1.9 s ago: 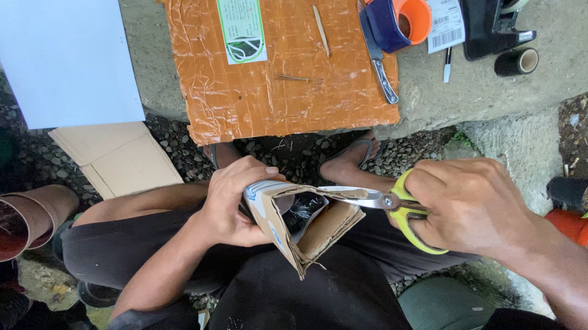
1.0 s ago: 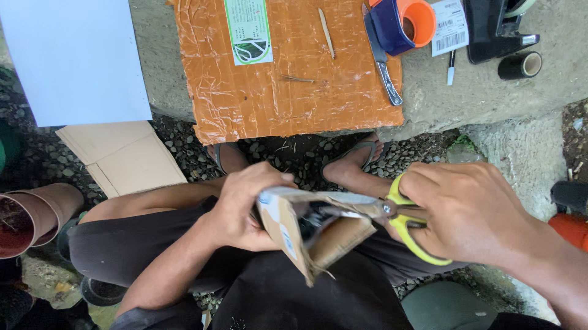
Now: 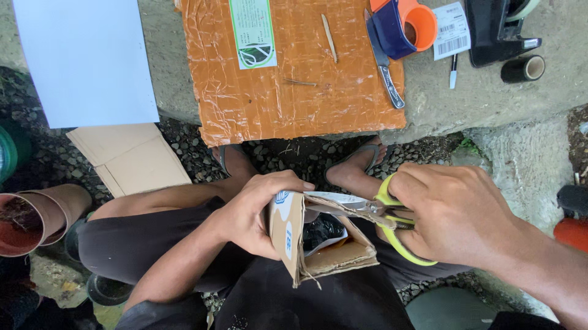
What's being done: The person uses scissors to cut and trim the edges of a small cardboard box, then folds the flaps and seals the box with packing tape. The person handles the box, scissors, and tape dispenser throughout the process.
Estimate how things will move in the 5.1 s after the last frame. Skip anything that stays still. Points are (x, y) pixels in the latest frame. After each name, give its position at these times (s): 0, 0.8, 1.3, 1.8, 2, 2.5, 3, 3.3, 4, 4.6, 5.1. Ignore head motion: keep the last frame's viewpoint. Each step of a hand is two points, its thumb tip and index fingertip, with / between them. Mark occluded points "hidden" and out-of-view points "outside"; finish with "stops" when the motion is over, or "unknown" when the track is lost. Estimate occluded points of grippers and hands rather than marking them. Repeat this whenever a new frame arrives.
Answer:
triangular cardboard box: (314, 234) (310, 226) (277, 195) (294, 200) (298, 201) (295, 223) (294, 227) (294, 222) (302, 230) (305, 233) (299, 229)
yellow-handled scissors: (379, 208) (373, 200) (383, 175) (373, 172) (375, 175) (382, 208) (378, 209) (377, 209) (373, 211) (372, 205) (382, 213)
left hand: (297, 255)/(308, 188) (285, 256)/(306, 180) (278, 239)/(307, 193) (260, 200)/(319, 173) (277, 248)/(307, 165) (271, 276)/(294, 190) (270, 280)/(301, 202) (273, 277)/(297, 201) (282, 279)/(308, 202) (283, 280)/(310, 209) (275, 282)/(302, 211)
right hand: (385, 218)/(400, 197) (377, 215)/(398, 194) (380, 199)/(394, 178) (359, 198)/(391, 175) (360, 203)/(395, 180) (376, 239)/(391, 199) (395, 211)/(398, 194) (375, 224)/(400, 206) (378, 217)/(385, 198) (369, 202)/(387, 206) (388, 229)/(391, 207)

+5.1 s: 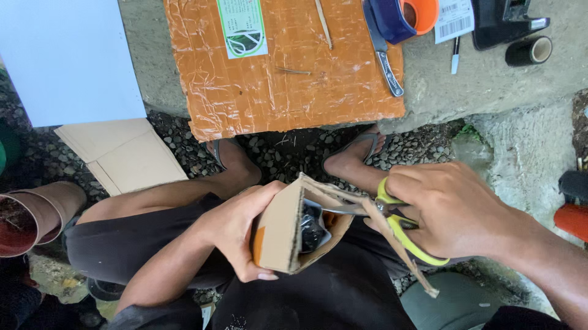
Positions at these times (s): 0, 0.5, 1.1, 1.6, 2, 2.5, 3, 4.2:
triangular cardboard box: (294, 226) (296, 231) (300, 238) (306, 186) (298, 206) (263, 183) (283, 209) (284, 212)
yellow-handled scissors: (379, 207) (380, 205) (378, 206) (382, 188) (376, 185) (438, 119) (378, 211) (370, 224)
left hand: (270, 280)/(297, 208) (276, 277)/(306, 203) (277, 279)/(307, 209) (286, 236)/(296, 157) (264, 241)/(311, 178) (284, 221)/(260, 123) (280, 183)/(261, 149) (289, 189)/(269, 153)
right hand: (386, 224)/(389, 201) (410, 214)/(397, 196) (395, 208)/(393, 196) (369, 213)/(403, 201) (382, 206)/(403, 184) (407, 141)/(452, 120) (371, 198)/(407, 178) (384, 221)/(400, 201)

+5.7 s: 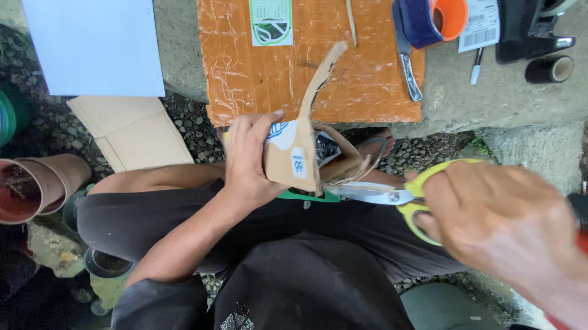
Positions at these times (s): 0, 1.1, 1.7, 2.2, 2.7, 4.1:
triangular cardboard box: (299, 158) (301, 175) (301, 201) (302, 232) (300, 238) (296, 230)
yellow-handled scissors: (399, 196) (395, 171) (387, 201) (369, 208) (367, 216) (360, 201)
left hand: (306, 163)/(278, 113) (288, 185)/(326, 141) (267, 263)/(311, 173) (241, 280)/(318, 219) (256, 284)/(307, 225) (258, 262)/(322, 217)
right hand: (410, 206)/(438, 187) (377, 201)/(407, 177) (380, 244)/(400, 193) (362, 248)/(389, 208) (398, 213)/(396, 209) (359, 216)/(364, 199)

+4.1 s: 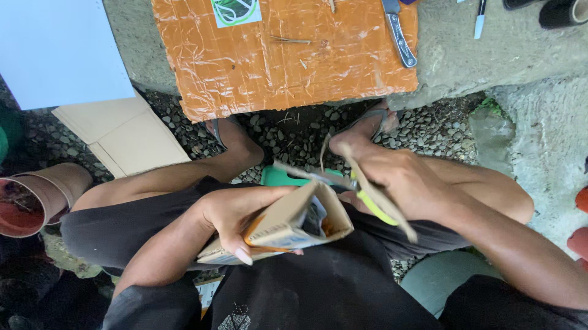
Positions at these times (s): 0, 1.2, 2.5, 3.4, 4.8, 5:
triangular cardboard box: (285, 225) (291, 235) (293, 244) (272, 181) (285, 177) (290, 177)
yellow-handled scissors: (354, 186) (356, 208) (355, 208) (384, 149) (343, 135) (351, 134)
left hand: (244, 265)/(315, 207) (258, 260)/(307, 201) (261, 262)/(314, 218) (264, 208)/(288, 159) (270, 228)/(271, 138) (285, 240)/(295, 138)
right hand: (353, 202)/(358, 184) (370, 265)/(374, 203) (372, 214)/(372, 189) (374, 181)/(398, 165) (301, 172)/(310, 142) (306, 172)/(312, 133)

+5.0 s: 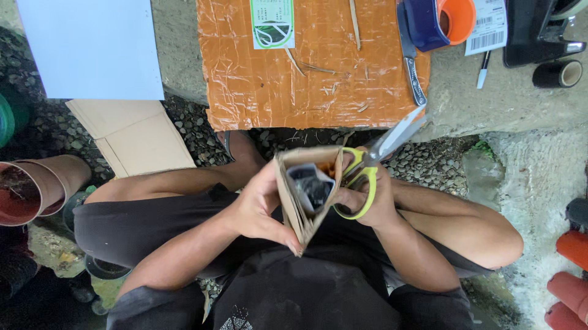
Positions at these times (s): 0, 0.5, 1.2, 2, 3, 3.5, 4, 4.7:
triangular cardboard box: (308, 192) (309, 209) (310, 223) (313, 228) (312, 226) (314, 237) stops
yellow-handled scissors: (369, 159) (394, 184) (383, 190) (372, 216) (391, 219) (385, 229) (382, 226) (381, 226)
left hand: (297, 253)/(315, 156) (313, 239)/(299, 164) (315, 240)/(298, 177) (315, 245)/(304, 184) (315, 250)/(300, 181) (316, 252)/(303, 189) (316, 247)/(304, 190) (319, 247)/(310, 191)
right hand: (325, 189)/(332, 153) (369, 209)/(392, 175) (378, 223)/(402, 188) (388, 241)/(392, 214) (398, 239)/(409, 220) (397, 264)/(415, 235) (398, 250)/(412, 230) (400, 241)/(409, 223)

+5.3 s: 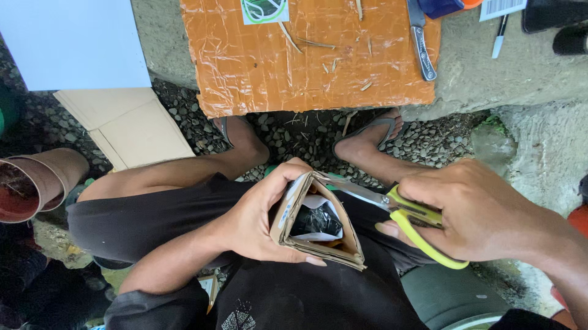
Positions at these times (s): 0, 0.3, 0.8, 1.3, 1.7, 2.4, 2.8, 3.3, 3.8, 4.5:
triangular cardboard box: (314, 223) (315, 219) (305, 233) (304, 201) (290, 194) (288, 207) (298, 211) (304, 229) (311, 219) (319, 234)
yellow-handled scissors: (388, 203) (391, 199) (391, 198) (396, 191) (395, 189) (398, 215) (386, 215) (382, 216) (386, 209) (382, 220)
left hand: (310, 263)/(317, 186) (313, 259)/(317, 184) (281, 282)/(330, 183) (259, 245)/(317, 144) (267, 230)/(299, 142) (265, 247)/(300, 165) (281, 262)/(301, 176) (282, 282)/(307, 188) (302, 264)/(320, 182) (300, 277)/(327, 196)
right hand: (384, 234)/(404, 216) (382, 235)/(406, 205) (395, 222)/(414, 200) (405, 219)/(422, 205) (390, 218)/(422, 203) (403, 263)/(423, 226) (385, 257)/(409, 216) (382, 237)/(400, 208) (383, 229)/(405, 210) (390, 241)/(407, 219)

